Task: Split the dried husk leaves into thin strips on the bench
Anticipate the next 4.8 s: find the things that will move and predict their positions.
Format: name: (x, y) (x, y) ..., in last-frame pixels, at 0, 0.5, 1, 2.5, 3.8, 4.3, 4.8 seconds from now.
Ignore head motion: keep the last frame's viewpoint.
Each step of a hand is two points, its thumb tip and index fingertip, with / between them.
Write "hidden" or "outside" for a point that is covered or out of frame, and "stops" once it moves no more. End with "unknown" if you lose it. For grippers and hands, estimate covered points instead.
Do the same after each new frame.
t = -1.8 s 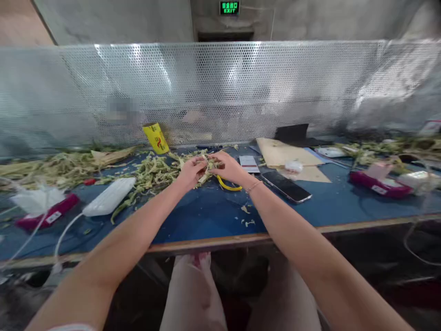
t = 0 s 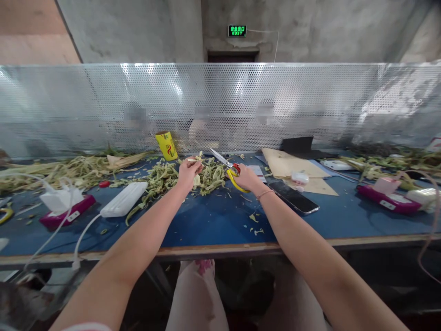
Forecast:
right hand: (228, 174)/(236, 173) (223, 182)/(230, 176) (225, 179)/(231, 174) (227, 177)/(233, 176) stops

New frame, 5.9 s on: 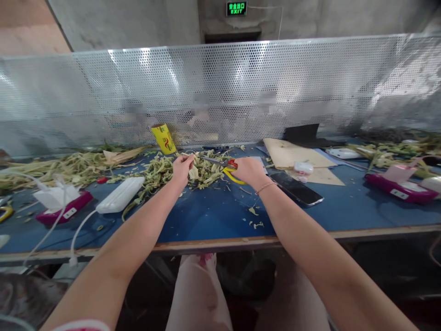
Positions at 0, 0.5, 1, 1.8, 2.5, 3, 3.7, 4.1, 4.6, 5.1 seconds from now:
right hand: (232, 171)/(235, 170) (227, 169)/(232, 167) (231, 170)/(231, 168) (228, 167)/(233, 169) (225, 169)/(231, 167) (228, 169)/(231, 166) (231, 168)/(234, 168) (231, 167)/(234, 168) (222, 168)/(231, 167) (219, 170)/(229, 167)

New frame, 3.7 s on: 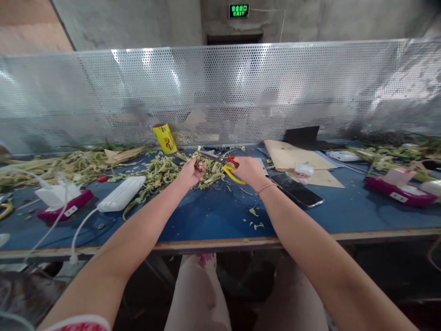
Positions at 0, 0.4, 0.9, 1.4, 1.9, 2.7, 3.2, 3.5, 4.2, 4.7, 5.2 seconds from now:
right hand: (231, 169)/(235, 169) (232, 167)/(235, 168) (223, 168)/(232, 167) (220, 170)/(230, 168) (221, 169)/(231, 168) (220, 173)/(230, 170) (219, 175)/(230, 176) (228, 172)/(233, 176) (222, 175)/(230, 178) (218, 174)/(228, 181) unknown

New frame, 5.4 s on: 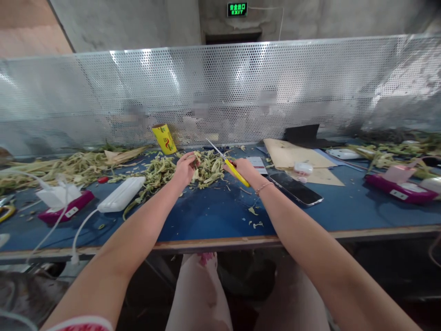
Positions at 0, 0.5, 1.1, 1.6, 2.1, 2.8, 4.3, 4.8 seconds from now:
small dried husk piece: (196, 163) (197, 160) (198, 161) (218, 163) (216, 163) (217, 164) (201, 162) (206, 163)
left hand: (196, 157)/(194, 154) (195, 154)/(195, 153) (203, 156)/(198, 153) (220, 164)/(215, 161) (217, 161)/(212, 162) (219, 162)/(214, 164) (200, 158)/(198, 157) (206, 162)/(204, 157)
right hand: (221, 167)/(230, 172) (220, 166)/(230, 166) (220, 168)/(230, 168) (219, 161)/(225, 158) (217, 162)/(225, 160) (218, 163)/(223, 159) (221, 169)/(229, 161) (224, 168)/(230, 160)

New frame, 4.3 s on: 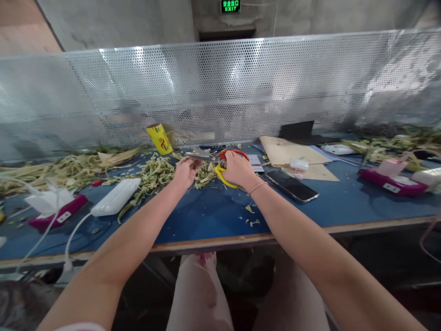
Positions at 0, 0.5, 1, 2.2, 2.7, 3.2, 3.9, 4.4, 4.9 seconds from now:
scissors with yellow and red handles: (218, 162) (220, 161) (220, 161) (229, 155) (233, 156) stops
small dried husk piece: (197, 162) (201, 163) (203, 164) (203, 163) (215, 165) stops
left hand: (196, 158)/(194, 157) (201, 162)/(199, 157) (203, 162)/(201, 159) (201, 162)/(197, 158) (212, 167)/(210, 161) (216, 169)/(212, 165) (216, 169)/(211, 166) (215, 166)/(210, 166) (213, 166)/(211, 165)
right hand: (217, 168)/(224, 160) (220, 167)/(226, 159) (224, 165)/(227, 162) (216, 159)/(226, 162) (214, 160)/(223, 163) unknown

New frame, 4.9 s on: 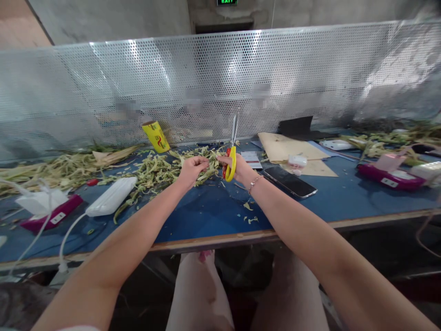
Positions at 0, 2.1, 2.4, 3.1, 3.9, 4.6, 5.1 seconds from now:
scissors with yellow and red handles: (232, 151) (226, 153) (227, 150) (225, 151) (223, 152) stops
left hand: (211, 164)/(208, 162) (208, 165)/(206, 164) (209, 162)/(208, 164) (214, 166)/(209, 169) (215, 168)/(208, 172) (205, 156)/(200, 161) (213, 159)/(209, 163)

